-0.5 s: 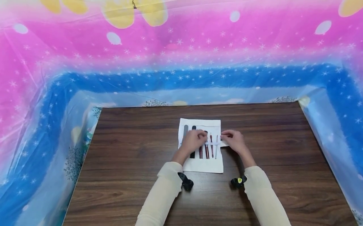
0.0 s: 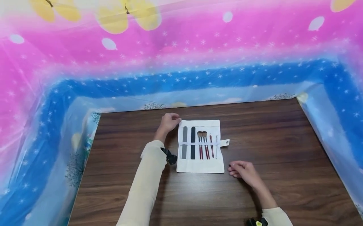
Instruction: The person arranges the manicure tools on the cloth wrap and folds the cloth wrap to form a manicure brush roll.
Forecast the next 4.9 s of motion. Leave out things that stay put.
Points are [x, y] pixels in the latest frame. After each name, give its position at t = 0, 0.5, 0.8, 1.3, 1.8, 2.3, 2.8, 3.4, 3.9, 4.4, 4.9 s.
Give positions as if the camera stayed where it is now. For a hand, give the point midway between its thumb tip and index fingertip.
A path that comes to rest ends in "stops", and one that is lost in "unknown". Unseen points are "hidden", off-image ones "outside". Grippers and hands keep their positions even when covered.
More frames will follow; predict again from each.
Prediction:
white cloth wrap with manicure tools: [200, 146] [203, 148] [208, 145] [210, 145] [210, 145] [210, 142] [209, 140] [208, 141] [209, 141] [208, 137] [207, 136]
left hand: [177, 117] [179, 124] [176, 141] [181, 160] [183, 161] [181, 155] [180, 149] [184, 148] [184, 151] [180, 146] [179, 139]
right hand: [224, 161] [222, 161] [230, 135] [227, 123] [229, 155] [228, 152] [230, 143] [225, 140] [224, 145] [224, 136] [227, 132]

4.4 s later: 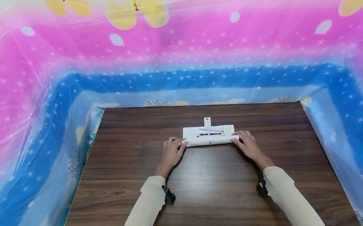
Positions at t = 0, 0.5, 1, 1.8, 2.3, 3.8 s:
left hand: [181, 144] [181, 137] [181, 132] [196, 136] [204, 135] [203, 135]
right hand: [226, 136] [229, 133] [224, 128] [215, 132] [212, 129] [204, 131]

